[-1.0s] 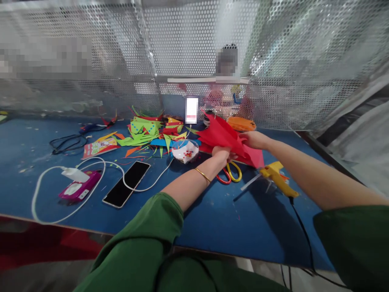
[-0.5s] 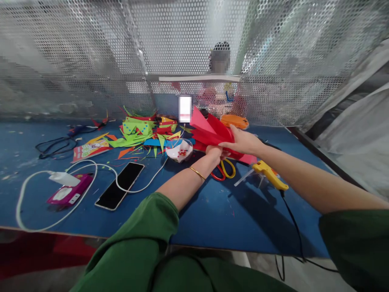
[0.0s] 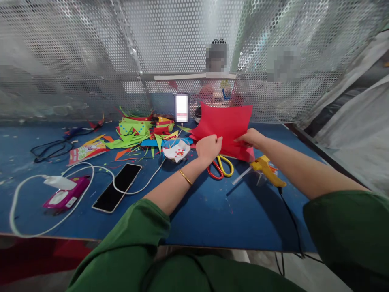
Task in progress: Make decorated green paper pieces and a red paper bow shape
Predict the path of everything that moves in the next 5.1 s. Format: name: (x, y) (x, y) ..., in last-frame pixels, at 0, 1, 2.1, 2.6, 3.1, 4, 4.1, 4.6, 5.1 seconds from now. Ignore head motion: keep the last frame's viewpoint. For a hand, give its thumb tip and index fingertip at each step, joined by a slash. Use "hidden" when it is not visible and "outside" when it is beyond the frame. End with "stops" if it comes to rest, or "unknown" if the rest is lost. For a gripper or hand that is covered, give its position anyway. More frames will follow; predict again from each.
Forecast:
red paper sheet: (224, 128) (221, 133) (219, 131) (218, 134) (221, 134) (223, 132) (225, 128) (227, 186) (188, 255)
red and yellow scissors: (220, 165) (215, 161) (249, 145) (238, 148) (229, 150) (231, 153) stops
left hand: (221, 139)/(220, 144) (218, 150)/(217, 145) (230, 140)/(224, 137) (230, 128)/(225, 134) (226, 135)/(222, 132) (218, 146)/(210, 132) (219, 141)/(208, 126) (200, 202)/(213, 195) (140, 290)/(164, 260)
right hand: (231, 136)/(233, 135) (219, 168)/(218, 155) (250, 148)/(252, 148) unknown

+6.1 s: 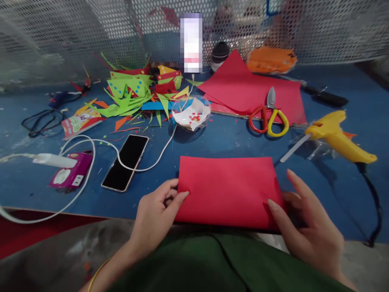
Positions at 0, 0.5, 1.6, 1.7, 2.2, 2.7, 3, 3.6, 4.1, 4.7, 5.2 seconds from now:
red paper sheet: (229, 191) (230, 192) (221, 190) (219, 189) (218, 189) (218, 188) (218, 188) (218, 189) (222, 189) (226, 190) (228, 189)
left hand: (184, 192)/(185, 185) (184, 192)/(186, 175) (182, 189)/(185, 173) (183, 189)/(185, 174) (179, 185)/(180, 174) (180, 184)/(182, 172) (180, 184)/(182, 173) (182, 186)/(182, 175) (199, 184)/(187, 178) (220, 178)/(226, 172) (230, 195)/(232, 176)
right hand: (271, 203)/(287, 174) (265, 203)/(258, 188) (260, 197)/(253, 184) (261, 196)/(253, 183) (262, 196)/(255, 181) (261, 193)/(254, 178) (261, 193)/(254, 177) (263, 191)/(254, 177) (262, 192)/(254, 181) (262, 191)/(253, 181) (284, 199)/(277, 180)

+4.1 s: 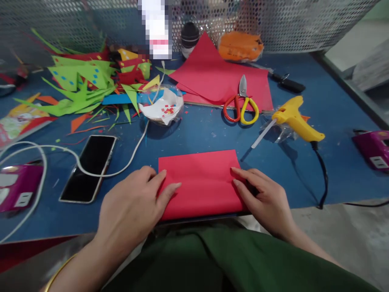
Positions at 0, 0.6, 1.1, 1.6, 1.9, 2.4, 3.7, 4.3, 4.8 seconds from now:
red paper sheet: (201, 183) (205, 184) (207, 183) (204, 186) (204, 186) (202, 185) (207, 191) (205, 189) (201, 190)
left hand: (175, 183)/(164, 178) (198, 173)/(203, 166) (209, 188)/(210, 169) (209, 186)/(212, 170) (208, 186)/(213, 170) (206, 178)/(209, 170) (197, 174)/(210, 172) (194, 176)/(210, 171) (194, 177)/(210, 169)
right hand: (237, 180)/(230, 171) (237, 180)/(229, 171) (255, 184)/(249, 167) (225, 234)/(221, 187) (228, 241)/(224, 201) (224, 238)/(223, 200) (169, 261)/(155, 223) (172, 275)/(171, 215) (226, 250)/(238, 202)

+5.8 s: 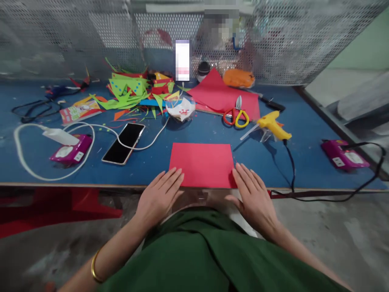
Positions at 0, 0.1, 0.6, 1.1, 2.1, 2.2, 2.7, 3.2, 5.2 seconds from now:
red paper sheet: (201, 165) (200, 163) (199, 133) (203, 100) (210, 98) (212, 102) (197, 104) (197, 109) (183, 155)
left hand: (181, 189)/(185, 176) (180, 186)/(184, 179) (189, 121)/(189, 122) (194, 79)/(192, 89) (160, 49)/(166, 62) (175, 69)/(177, 76) (167, 99)/(169, 100) (177, 106)/(178, 108) (183, 129)/(184, 115)
right hand: (224, 194)/(232, 168) (218, 190)/(218, 170) (213, 127)/(211, 133) (217, 80)/(218, 92) (236, 72)/(235, 88) (232, 77)/(233, 92) (229, 109)/(229, 113) (223, 116)/(222, 120) (222, 136)/(216, 121)

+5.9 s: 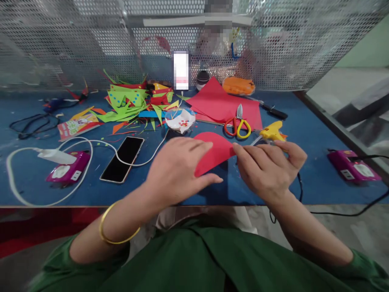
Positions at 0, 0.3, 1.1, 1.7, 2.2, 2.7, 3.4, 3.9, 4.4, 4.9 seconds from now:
red paper sheet: (210, 151) (203, 162) (195, 161) (196, 160) (198, 164) (199, 168) (195, 167) (196, 138) (205, 133) (189, 144)
left hand: (216, 176)/(216, 147) (199, 167)/(210, 159) (188, 176)/(188, 179) (187, 177)/(188, 179) (181, 176)/(186, 178) (179, 176)/(187, 172) (176, 173)/(180, 175) (176, 156)/(173, 158) (191, 151)/(189, 154) (196, 151)/(193, 155)
right hand: (240, 157)/(228, 148) (229, 175)/(229, 158) (227, 169)/(223, 165) (225, 171)/(223, 168) (227, 175)/(222, 172) (233, 172)/(222, 171) (221, 165)/(213, 157) (229, 158)/(225, 156) (237, 142)/(237, 136) (219, 159)/(223, 151)

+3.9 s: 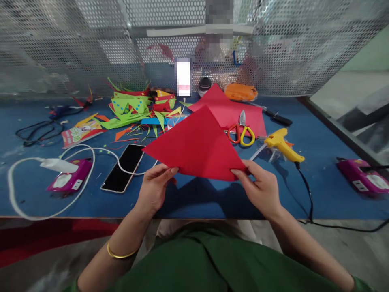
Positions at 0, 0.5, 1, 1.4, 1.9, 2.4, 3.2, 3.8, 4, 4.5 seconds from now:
red paper sheet: (199, 148) (208, 143) (192, 154) (200, 155) (194, 159) (202, 169) (205, 172) (203, 185) (203, 183) (204, 171)
left hand: (179, 167)/(176, 169) (195, 161)/(193, 164) (199, 162)/(196, 165) (172, 156)/(170, 163) (192, 161)/(188, 153) (186, 163)/(184, 152) (191, 166)/(189, 156) (173, 182)/(161, 163) (182, 196)/(187, 184) (192, 183)/(187, 189)
right hand: (234, 169)/(230, 167) (243, 153)/(241, 146) (224, 171)/(227, 160) (228, 170)/(234, 155) (221, 183)/(227, 159) (248, 145)/(225, 151) (239, 160)/(233, 150) (230, 190)/(211, 184) (231, 193)/(212, 187) (234, 186)/(231, 181)

